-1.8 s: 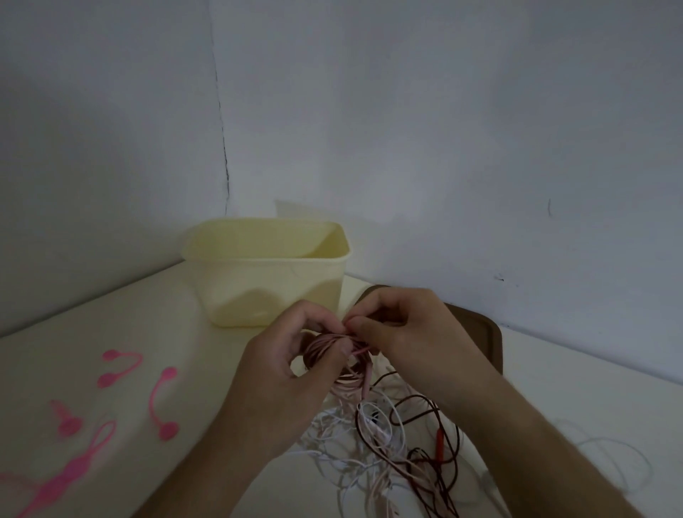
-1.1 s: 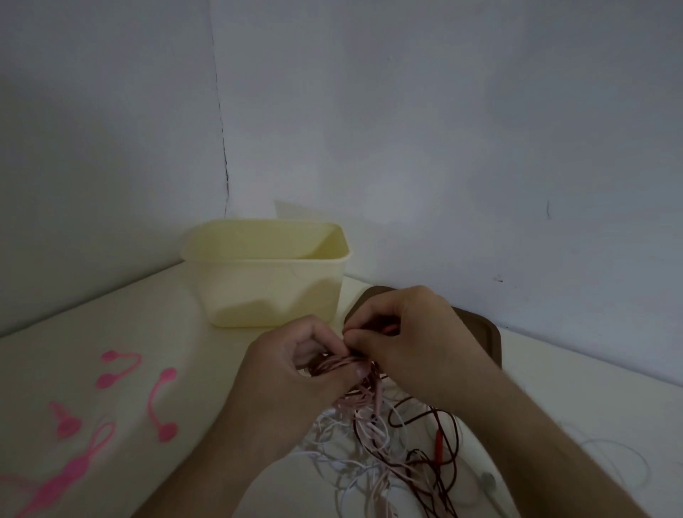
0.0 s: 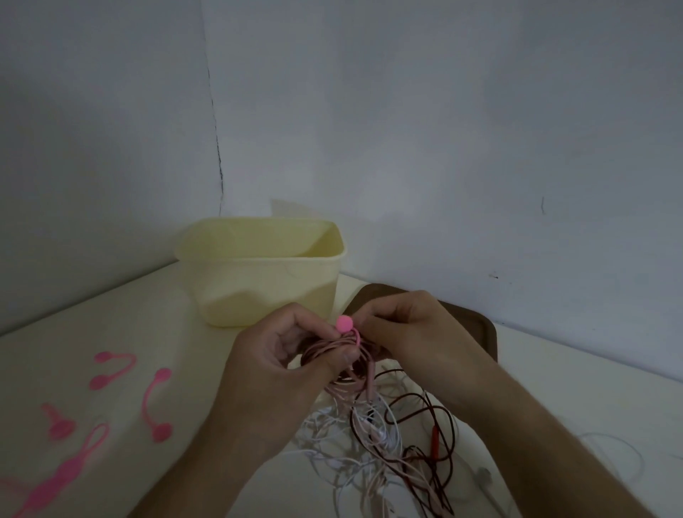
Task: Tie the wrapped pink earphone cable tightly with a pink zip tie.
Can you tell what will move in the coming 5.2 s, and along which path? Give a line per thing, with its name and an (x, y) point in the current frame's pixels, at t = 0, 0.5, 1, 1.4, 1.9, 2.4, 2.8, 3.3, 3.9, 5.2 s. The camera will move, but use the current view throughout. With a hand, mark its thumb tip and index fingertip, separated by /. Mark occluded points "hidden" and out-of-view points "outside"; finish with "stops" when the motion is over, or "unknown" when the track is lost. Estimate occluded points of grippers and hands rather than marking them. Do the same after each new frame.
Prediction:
coiled pink earphone cable: (341, 367) (337, 359) (337, 360) (333, 356) (331, 355) (328, 357) (325, 355) (327, 357) (333, 359) (330, 354)
left hand: (356, 357)/(334, 343) (341, 345)/(326, 340) (345, 341)/(332, 334) (341, 341)/(333, 329) (336, 346)/(330, 325) (333, 346)/(328, 326) (328, 340)/(326, 325) (330, 344)/(330, 328) (333, 349)/(333, 322) (330, 341)/(336, 318)
right hand: (355, 320)/(345, 341) (345, 347)/(335, 349) (342, 354)/(342, 363) (340, 359)/(327, 364) (355, 317)/(340, 323) (370, 331)/(354, 321) (364, 345)/(360, 339) (359, 323)/(350, 330) (363, 306)/(340, 305) (352, 318)/(349, 315)

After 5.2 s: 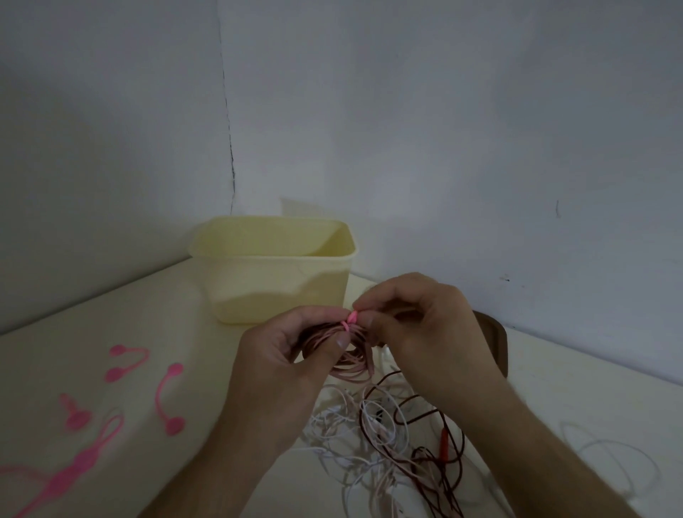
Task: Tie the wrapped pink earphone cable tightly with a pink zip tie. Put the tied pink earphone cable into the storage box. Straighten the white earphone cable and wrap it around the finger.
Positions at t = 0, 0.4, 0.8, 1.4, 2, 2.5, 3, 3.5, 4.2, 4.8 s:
coiled pink earphone cable: (341, 352) (361, 354) (371, 356) (356, 335) (333, 259) hidden hidden hidden hidden hidden
pink silicone cable tie: (350, 320) (359, 320) (365, 319) (374, 310) (344, 240) hidden hidden hidden hidden hidden
yellow plastic storage box: (275, 269) (275, 269) (275, 269) (275, 269) (289, 277) (296, 278) (302, 282) stops
white earphone cable: hidden hidden hidden hidden hidden hidden (391, 385) (392, 310) (503, 244) (400, 305)
left hand: (342, 340)/(348, 317) (356, 356)/(354, 321) (366, 347)/(366, 332) (302, 286)/(292, 247) (286, 296)/(272, 300) (284, 285)/(280, 277) (385, 379)/(390, 380) (309, 305)/(317, 328) (315, 316)/(326, 328) (309, 306)/(330, 331)
right hand: (364, 317)/(362, 314) (371, 302)/(371, 312) (375, 299)/(364, 306) (377, 315)/(373, 313) (350, 244)/(328, 241) (384, 272)/(356, 265) (385, 416)/(391, 413) (444, 343)/(438, 335) (567, 241)/(552, 291) (455, 319)/(436, 320)

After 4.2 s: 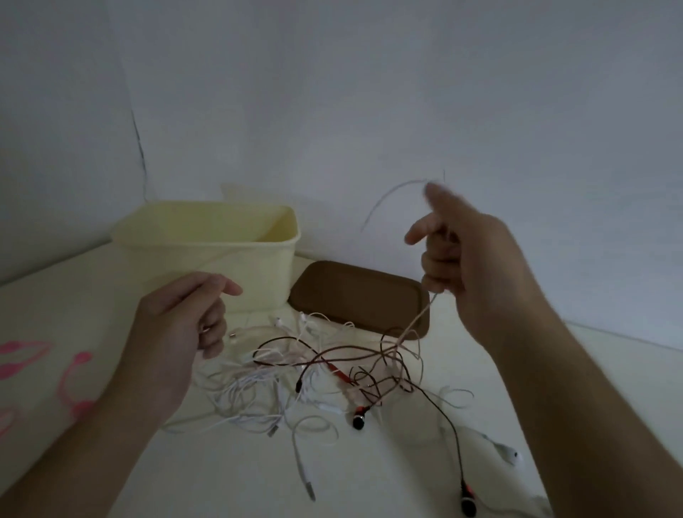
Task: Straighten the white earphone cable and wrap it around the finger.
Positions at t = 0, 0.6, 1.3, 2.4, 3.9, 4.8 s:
white earphone cable: (379, 203) (298, 264) (357, 235) (311, 246) (342, 248) (285, 322)
red and black earphones: (357, 379) (357, 379) (343, 372) (339, 368) (308, 378) (308, 378)
left hand: (223, 284)/(236, 294) (214, 274)/(234, 295) (193, 278)/(209, 291) (195, 254)/(189, 295) (218, 277)/(216, 299) (294, 315)/(292, 327)
right hand: (421, 196)/(413, 239) (346, 272)/(327, 274) (406, 204)/(410, 218) (369, 248)/(362, 246) (452, 247)/(465, 244) (284, 327)/(268, 310)

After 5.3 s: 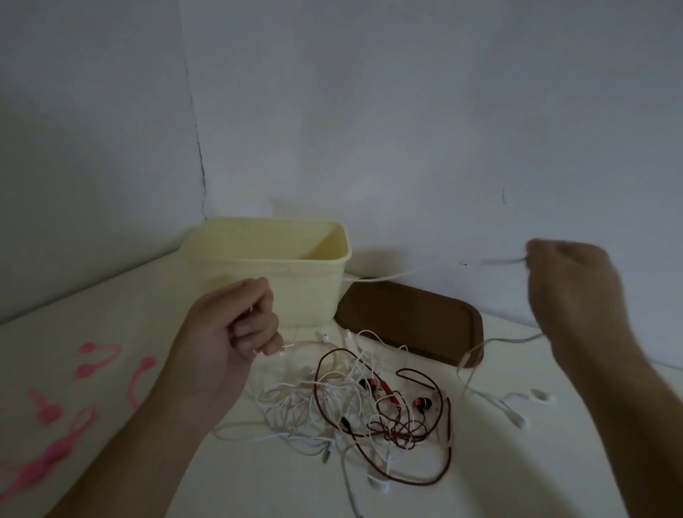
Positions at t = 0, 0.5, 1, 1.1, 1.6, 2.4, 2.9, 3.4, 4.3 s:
white earphone cable: (406, 273) (332, 335) (370, 281) (351, 295) (363, 297) (338, 322) (325, 339) (315, 314) (327, 335)
left hand: (265, 283)/(257, 324) (333, 322)/(323, 357) (265, 290)/(279, 307) (295, 304)/(308, 318) (324, 329)/(324, 352) (323, 330)/(333, 346) (334, 346)/(352, 352) (316, 324)/(337, 314) (334, 332)/(347, 340)
right hand: (534, 253)/(530, 288) (345, 329)/(338, 352) (490, 279)/(494, 309) (452, 310)/(438, 297) (404, 277)/(416, 309) (354, 341)/(338, 295) (342, 328)/(351, 358) (325, 354)/(329, 377) (330, 331)/(334, 343)

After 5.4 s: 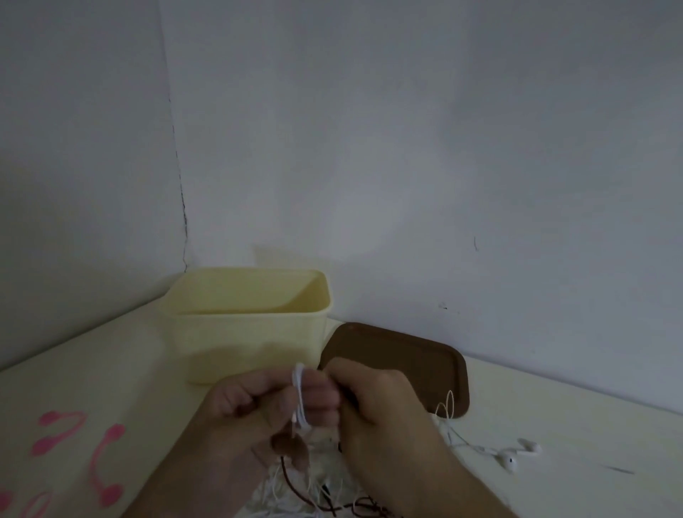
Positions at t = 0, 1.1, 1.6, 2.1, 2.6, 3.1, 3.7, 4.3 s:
white earphone cable: (300, 396) (312, 394) (300, 369) (328, 427) (287, 361) (323, 421) (320, 396) (295, 386)
left hand: (305, 420)/(323, 387) (315, 393)/(334, 383) (290, 384)/(315, 354) (325, 414)/(351, 426) (282, 371)/(307, 349) (319, 406)/(344, 416) (328, 400)/(343, 408) (288, 375)/(288, 399)
right hand: (326, 392)/(326, 399) (313, 393)/(323, 406) (310, 413)/(328, 430) (329, 386)/(341, 405) (320, 402)/(323, 435) (334, 377)/(349, 395) (322, 394)/(333, 416) (331, 403)/(319, 422)

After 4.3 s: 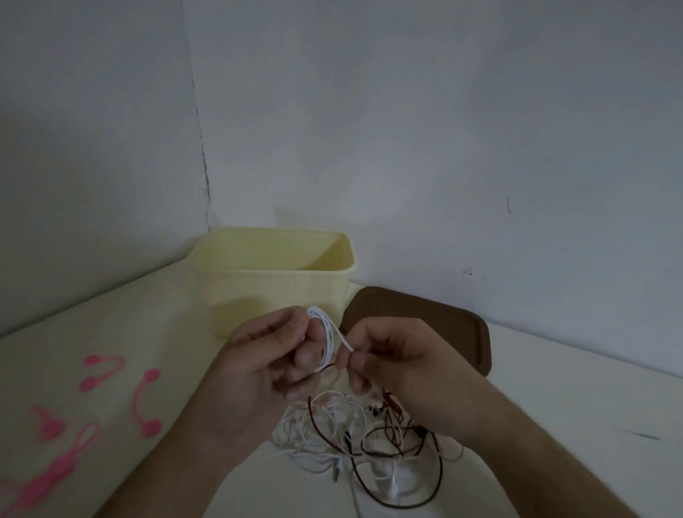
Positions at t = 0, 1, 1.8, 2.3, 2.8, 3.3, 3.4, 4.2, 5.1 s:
white earphone cable: (324, 335) (312, 318) (308, 317) (306, 318) (301, 315) (328, 323) (332, 324) (338, 336) (331, 346)
red and black earphones: (384, 440) (384, 440) (372, 436) (370, 434) (371, 450) stops
left hand: (320, 322)/(318, 346) (306, 316)/(325, 303) (320, 336)/(321, 312) (326, 334)/(321, 305) (323, 332)/(317, 304) (335, 344)/(343, 316) (342, 349)/(350, 318) (343, 358)/(359, 349) (327, 322)/(329, 355)
right hand: (358, 355)/(347, 371) (341, 365)/(331, 377) (357, 355)/(360, 371) (350, 354)/(350, 364) (386, 353)/(382, 369) (352, 338)/(354, 334) (343, 345)/(347, 349) (352, 344)/(346, 347) (344, 354)/(340, 356)

